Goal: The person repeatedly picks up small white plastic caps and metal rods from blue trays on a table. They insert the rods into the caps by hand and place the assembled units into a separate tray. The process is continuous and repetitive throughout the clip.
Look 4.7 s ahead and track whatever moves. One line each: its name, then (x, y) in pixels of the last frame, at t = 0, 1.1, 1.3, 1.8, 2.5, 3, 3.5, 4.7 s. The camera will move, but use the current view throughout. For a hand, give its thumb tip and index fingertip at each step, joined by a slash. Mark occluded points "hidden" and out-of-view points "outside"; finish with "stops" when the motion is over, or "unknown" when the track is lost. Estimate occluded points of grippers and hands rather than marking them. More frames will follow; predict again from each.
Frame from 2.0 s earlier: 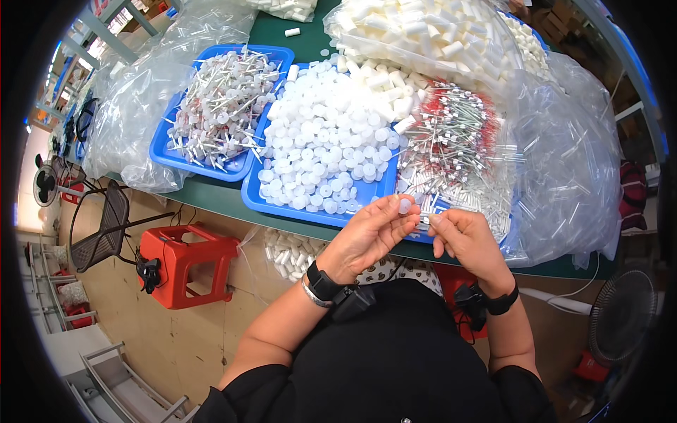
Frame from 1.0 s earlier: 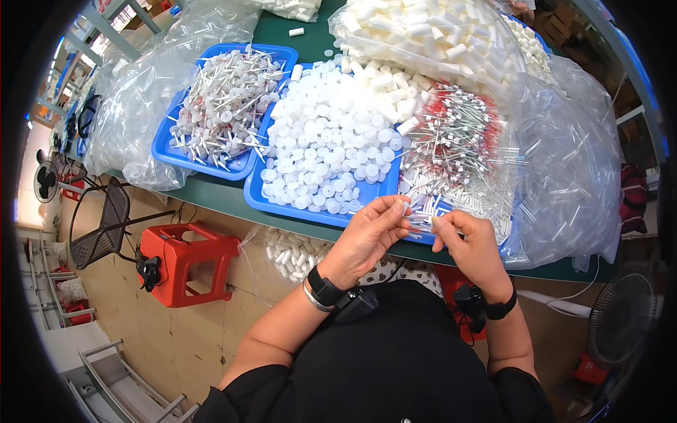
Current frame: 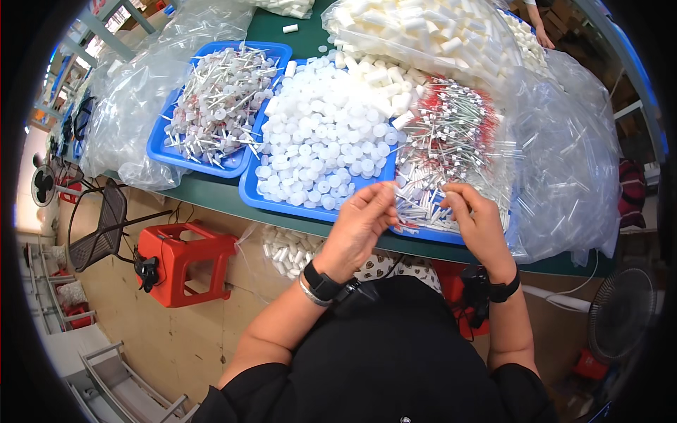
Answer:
left hand: (386, 189)/(397, 188) (381, 186)/(390, 185) (389, 191)/(400, 189) (388, 190)/(397, 188) (294, 123)/(302, 118) (333, 163)/(332, 145) (359, 193)/(360, 180) (398, 193)/(410, 189)
right hand: (448, 199)/(446, 200) (443, 215)/(443, 210) (442, 216)/(443, 212) (443, 218)/(444, 213) (445, 199)/(435, 195) (448, 191)/(443, 184) (441, 193)/(441, 188) (446, 204)/(448, 196)

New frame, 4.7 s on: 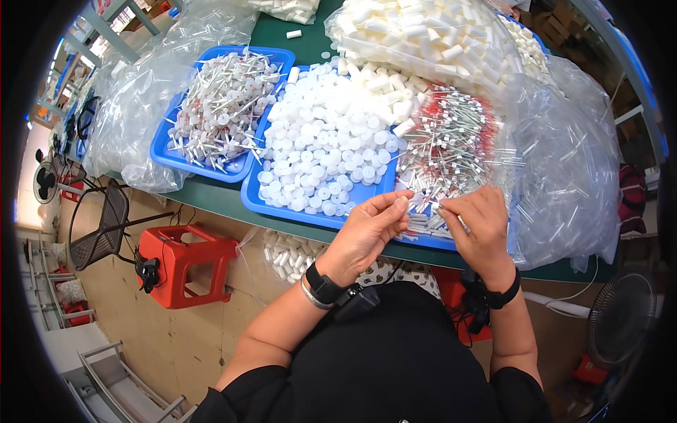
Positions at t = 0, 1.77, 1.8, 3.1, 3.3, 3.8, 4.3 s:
small white plastic cap: (406, 202) (394, 195) (394, 195) (406, 206) hidden hidden hidden
thin metal rod with white end: (436, 205) (410, 207) (410, 207) (413, 212) hidden hidden hidden
left hand: (398, 200)/(410, 197) (385, 191)/(397, 190) (386, 192)/(398, 191) (398, 208)/(408, 197) (256, 109)/(259, 102) (358, 184)/(361, 170) (372, 208)/(376, 193)
right hand: (445, 211)/(447, 203) (440, 226)/(440, 226) (440, 226)/(440, 226) (421, 216)/(412, 220) (446, 191)/(443, 181) (443, 198)/(439, 195) (441, 199)/(437, 195)

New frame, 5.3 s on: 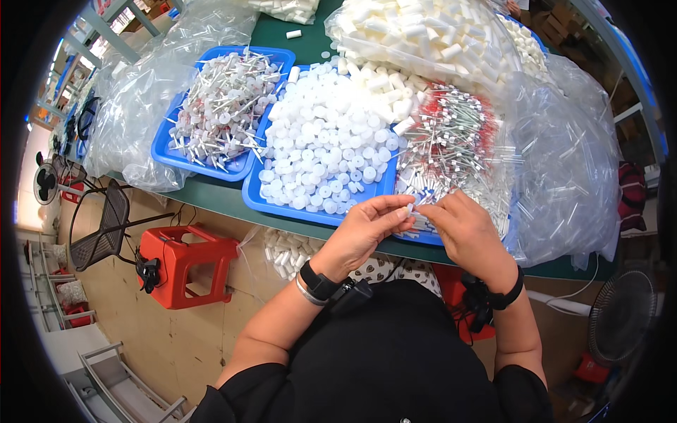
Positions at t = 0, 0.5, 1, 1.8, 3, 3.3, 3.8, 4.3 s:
small white plastic cap: (410, 209) (415, 214) (411, 206) (379, 185) (403, 202) hidden hidden hidden
thin metal rod with white end: (418, 214) (421, 215) (417, 208) (399, 195) (411, 207) hidden hidden hidden
left hand: (401, 210)/(410, 200) (407, 215)/(418, 210) (404, 208)/(418, 204) (370, 185)/(383, 177) (390, 205)/(399, 191) (213, 120)/(204, 109) (356, 189)/(362, 170) (358, 188)/(357, 182)
right hand: (437, 224)/(427, 212) (426, 222)/(425, 225) (422, 212)/(423, 210) (427, 202)/(430, 200) (419, 206)/(409, 214) (456, 194)/(453, 191) (446, 201)/(439, 196) (440, 197)/(443, 188)

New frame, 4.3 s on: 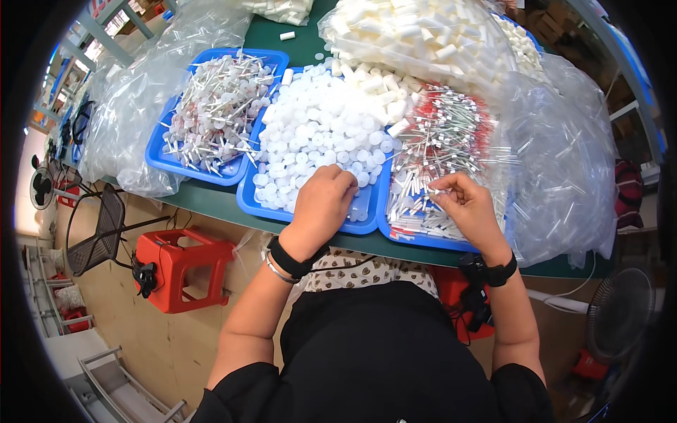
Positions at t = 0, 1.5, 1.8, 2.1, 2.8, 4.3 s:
small white plastic cap: hidden (403, 210) (405, 212) (375, 196) (374, 193) (400, 202)
thin metal rod with white end: (437, 191) (412, 214) (412, 215) (390, 210) (392, 203) (409, 207)
left hand: (353, 191)/(352, 186) (394, 206)/(407, 204) (399, 210)/(414, 210) (363, 193)/(379, 192) (366, 189)/(381, 185) (394, 203)/(404, 193)
right hand: (435, 199)/(438, 190) (423, 220)/(425, 218) (418, 221)/(421, 221) (414, 195)/(412, 192) (427, 199)/(424, 197) (419, 210)/(413, 209)

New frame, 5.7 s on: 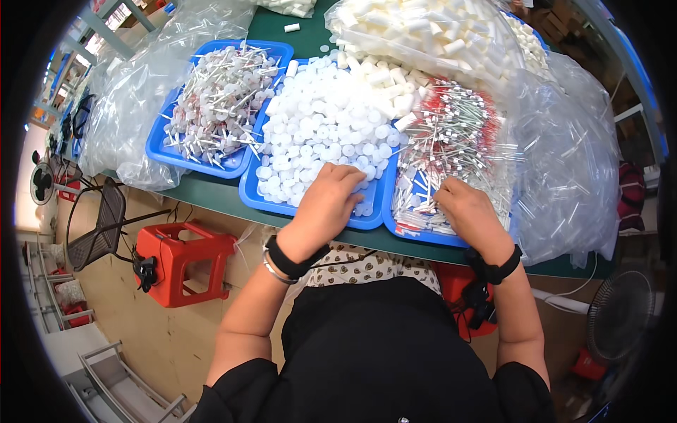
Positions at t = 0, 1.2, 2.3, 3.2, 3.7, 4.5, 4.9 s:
small white plastic cap: hidden (397, 200) (412, 207) (390, 191) (387, 189) hidden hidden
thin metal rod with white end: hidden (425, 219) (419, 211) (406, 203) (407, 198) hidden hidden
left hand: (358, 194)/(365, 173) (384, 194)/(403, 192) (402, 207)/(415, 206) (381, 188)/(392, 186) (378, 186)/(389, 183) (189, 105)/(181, 102) (218, 120)/(186, 103)
right hand: (447, 204)/(443, 202) (433, 222)/(438, 221) (422, 215)/(421, 214) (432, 203)/(431, 198) (435, 212)/(435, 205) (464, 194)/(456, 187) (464, 205)/(464, 198)

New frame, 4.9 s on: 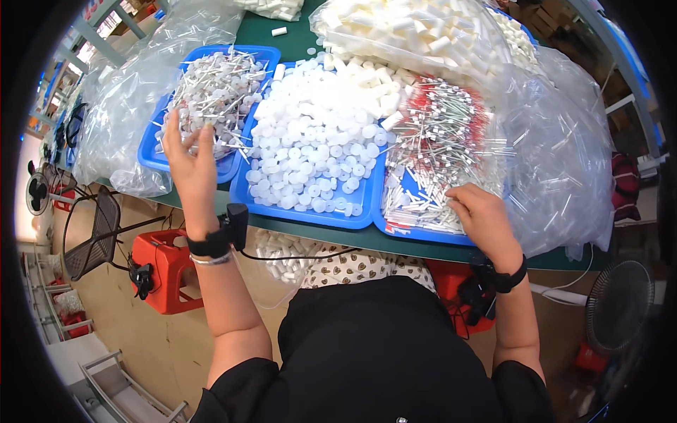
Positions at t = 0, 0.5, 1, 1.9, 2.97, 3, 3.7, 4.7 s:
small white plastic cap: hidden hidden hidden (389, 202) (396, 203) (397, 204) (403, 208) (376, 191)
thin metal rod with white end: hidden hidden hidden (419, 215) (417, 215) (417, 216) (408, 213) (393, 201)
left hand: (208, 126)/(177, 110) (343, 200)/(350, 182) (350, 192)/(349, 182) (379, 195)/(395, 193) (387, 202)/(396, 195) (388, 202)/(397, 195) (388, 202)/(400, 198) (367, 189)/(377, 180)
right hand: (454, 202)/(454, 195) (438, 210)/(440, 208) (436, 210)/(439, 210) (427, 221)/(430, 214) (428, 222)/(432, 218) (426, 222)/(431, 218) (414, 217)/(412, 219) (421, 194)/(419, 189)

